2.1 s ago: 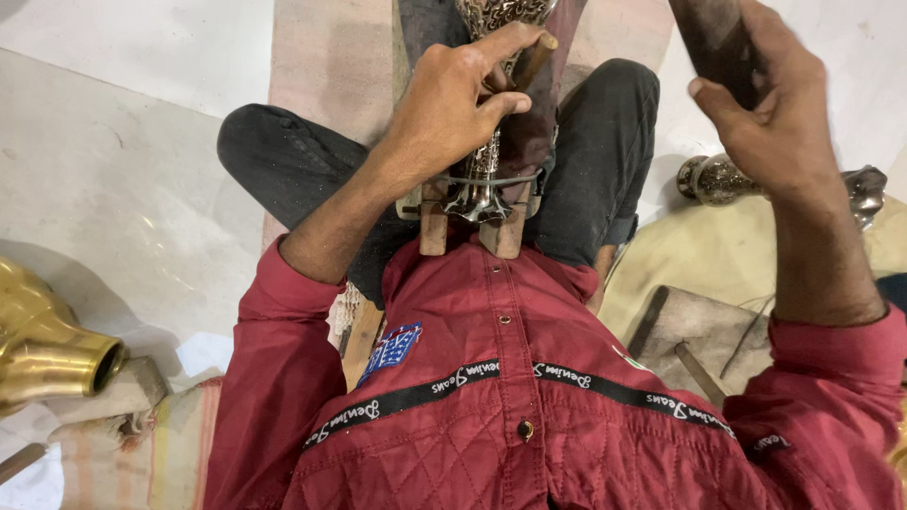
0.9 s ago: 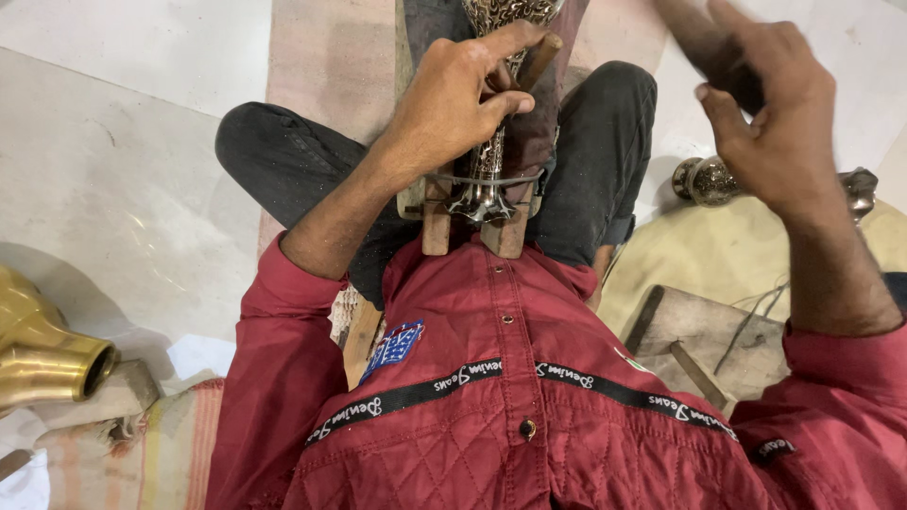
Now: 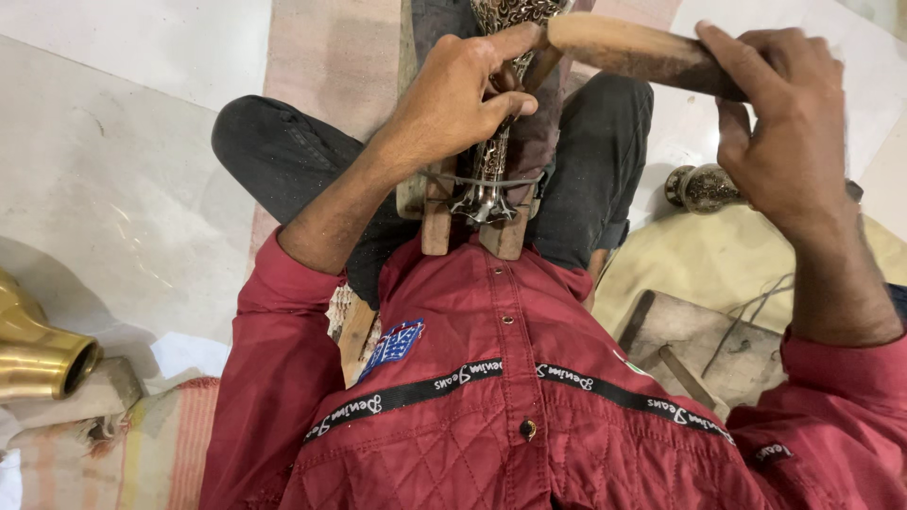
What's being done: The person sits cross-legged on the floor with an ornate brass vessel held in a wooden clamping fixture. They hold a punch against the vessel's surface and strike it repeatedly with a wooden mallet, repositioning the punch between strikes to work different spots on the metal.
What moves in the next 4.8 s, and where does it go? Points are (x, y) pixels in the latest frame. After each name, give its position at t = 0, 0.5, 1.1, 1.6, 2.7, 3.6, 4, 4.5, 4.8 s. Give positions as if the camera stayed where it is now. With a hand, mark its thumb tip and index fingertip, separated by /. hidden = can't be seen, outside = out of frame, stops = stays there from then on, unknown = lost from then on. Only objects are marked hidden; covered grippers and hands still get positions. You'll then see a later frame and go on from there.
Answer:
wooden mallet: (663, 58) (659, 61) (699, 58) (681, 61) (707, 57) (688, 47) (634, 61) (722, 47) (616, 45)
slender punch: (540, 69) (529, 73) (511, 88) (504, 94) (500, 98) stops
left hand: (536, 100)/(549, 22) (517, 112)/(530, 40) (503, 121)/(519, 51) (493, 129)/(511, 61) (492, 134)/(510, 68) (499, 136)/(512, 75) stops
right hand: (732, 97)/(711, 40) (726, 102)/(708, 42) (681, 117)/(699, 60) (687, 111)/(688, 71) (689, 97)/(708, 40) (733, 91)/(700, 43) (736, 87)/(708, 47) (710, 81)/(722, 51) (703, 71)/(686, 32)

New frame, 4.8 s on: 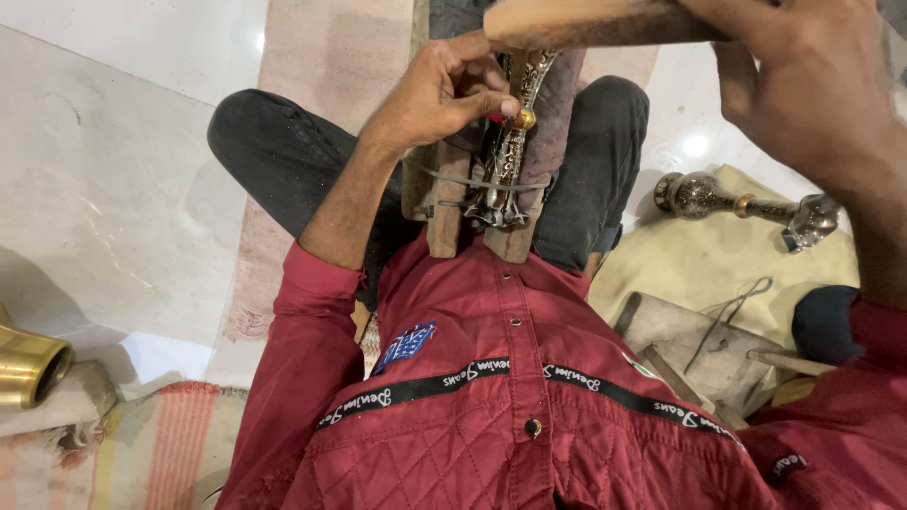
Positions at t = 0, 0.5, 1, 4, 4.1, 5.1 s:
wooden mallet: (638, 17) (663, 12) (736, 21) (500, 229) (495, 231) (618, 110)
slender punch: (516, 76) (520, 78) (519, 73) hidden hidden (510, 132)
right hand: (717, 45)/(706, 4) (731, 39)/(720, 5) (726, 44)/(734, 8) (526, 241)/(523, 214) (518, 243)/(519, 216) (596, 182)/(630, 114)

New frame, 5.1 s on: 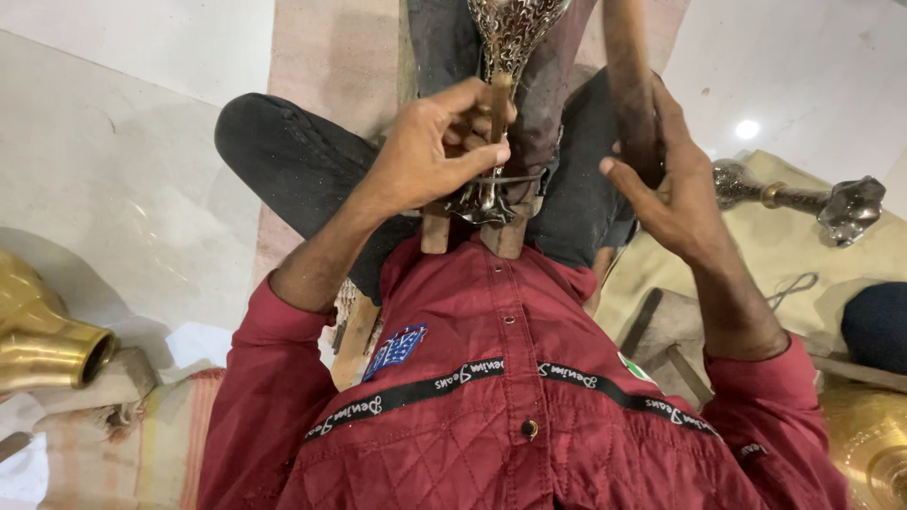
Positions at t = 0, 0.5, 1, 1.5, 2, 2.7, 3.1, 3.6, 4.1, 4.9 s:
wooden mallet: (631, 78) (614, 57) (626, 64) (625, 67) (620, 80) (599, 70) (601, 66) (600, 77) (706, 24) (601, 60)
slender punch: (499, 111) (548, 99) (550, 101) (547, 107) (541, 115) (524, 112) (521, 114) (509, 115) (520, 113) (510, 104)
left hand: (505, 152)/(510, 106) (535, 137)/(553, 84) (540, 129)/(558, 74) (538, 133)/(559, 78) (533, 142)/(554, 89) (512, 150)/(540, 93) (511, 151)/(534, 96) (509, 147)/(530, 91) (504, 148)/(533, 89) (500, 133)/(526, 81)
right hand: (607, 165)/(647, 82) (641, 120)/(654, 56) (656, 87)/(662, 72) (647, 87)/(655, 69) (641, 105)/(649, 94) (649, 107)/(657, 87) (636, 94)/(635, 74) (637, 89)/(638, 73) (641, 77)/(656, 68) (645, 101)/(655, 68)

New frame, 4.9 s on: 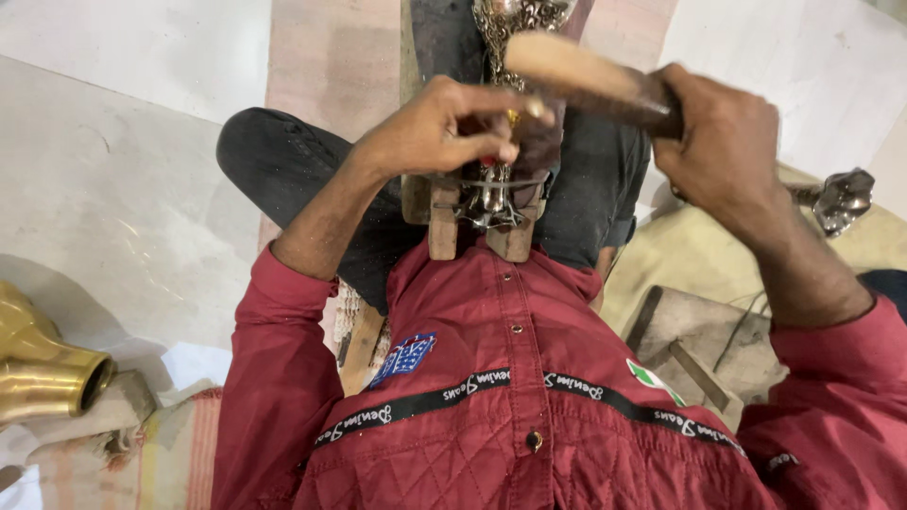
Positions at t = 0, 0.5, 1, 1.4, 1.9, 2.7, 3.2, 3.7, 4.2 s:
wooden mallet: (607, 82) (577, 70) (627, 38) (686, 14) (619, 31) (723, 21) (667, 23) (665, 45) (692, 22)
slender punch: (523, 125) (491, 98) (496, 96) (493, 97) (495, 104) (513, 104) (512, 102) (511, 109) (516, 98)
left hand: (513, 152)/(538, 103) (505, 125)/(496, 70) (506, 123)/(494, 66) (503, 123)/(495, 78) (502, 129)/(499, 79) (510, 127)/(513, 83) (504, 129)/(512, 77) (505, 126)/(513, 81) (509, 127)/(515, 73)
right hand: (649, 120)/(658, 90) (629, 118)/(626, 40) (676, 66)/(654, 3) (690, 56)/(656, 11) (690, 84)/(668, 23) (706, 64)/(710, 19) (722, 72)/(699, 2) (719, 69)/outside (722, 78)/(696, 27)

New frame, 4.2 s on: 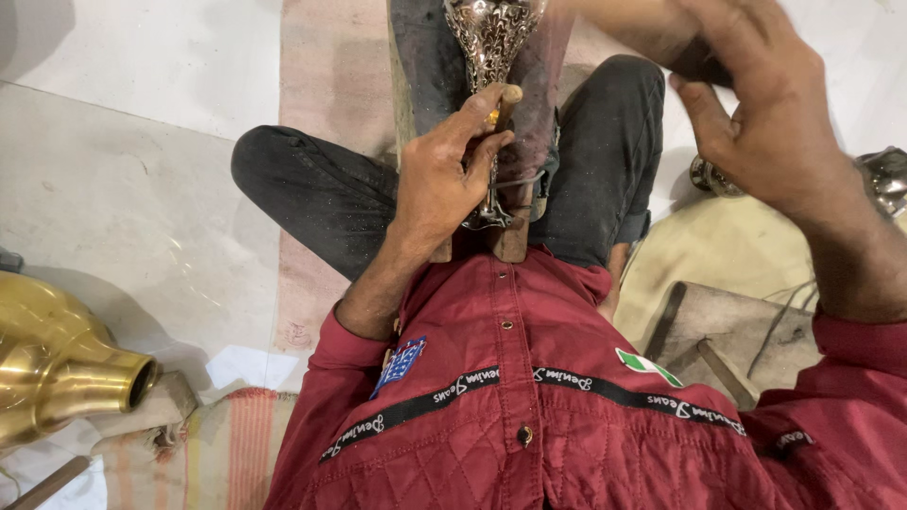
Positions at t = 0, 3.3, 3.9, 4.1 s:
wooden mallet: (666, 31) hidden (505, 63) (492, 64)
slender punch: (506, 111) (447, 131) stops
left hand: (502, 137)/(502, 88) (469, 141)/(438, 115) stops

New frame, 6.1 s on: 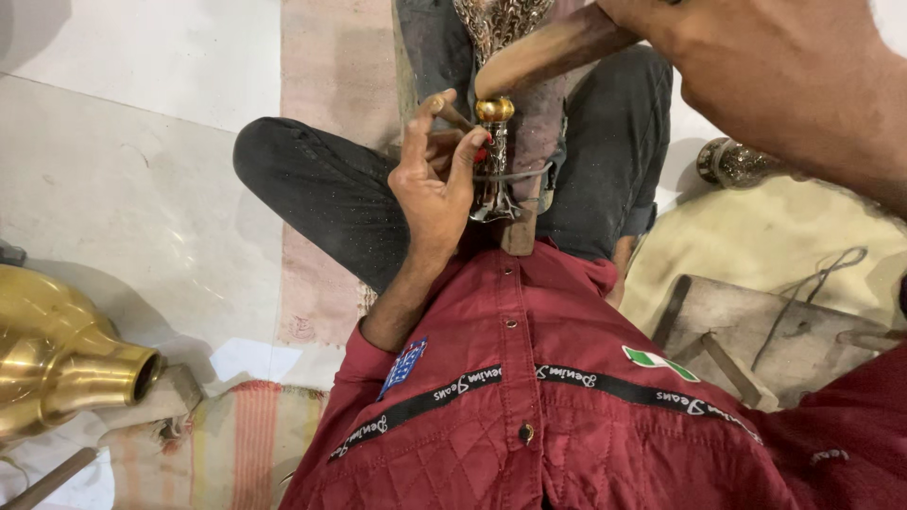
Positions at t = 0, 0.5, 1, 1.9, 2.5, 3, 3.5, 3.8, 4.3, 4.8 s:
wooden mallet: (574, 40) (527, 25) (532, 34) (544, 53) (533, 34) (563, 42) (543, 34) (583, 4) outside outside
slender punch: (455, 116) (459, 113) (463, 125) (465, 131) (469, 123) (471, 125) (471, 115) (472, 107) stops
left hand: (478, 133)/(446, 93) (480, 128)/(448, 88) (479, 135)/(453, 103) (480, 141)/(458, 119) (483, 140)/(460, 109) (485, 134)/(464, 101) (484, 130)/(463, 93) (486, 127)/(464, 81) (490, 124)/(472, 75) (494, 122)/(471, 77)

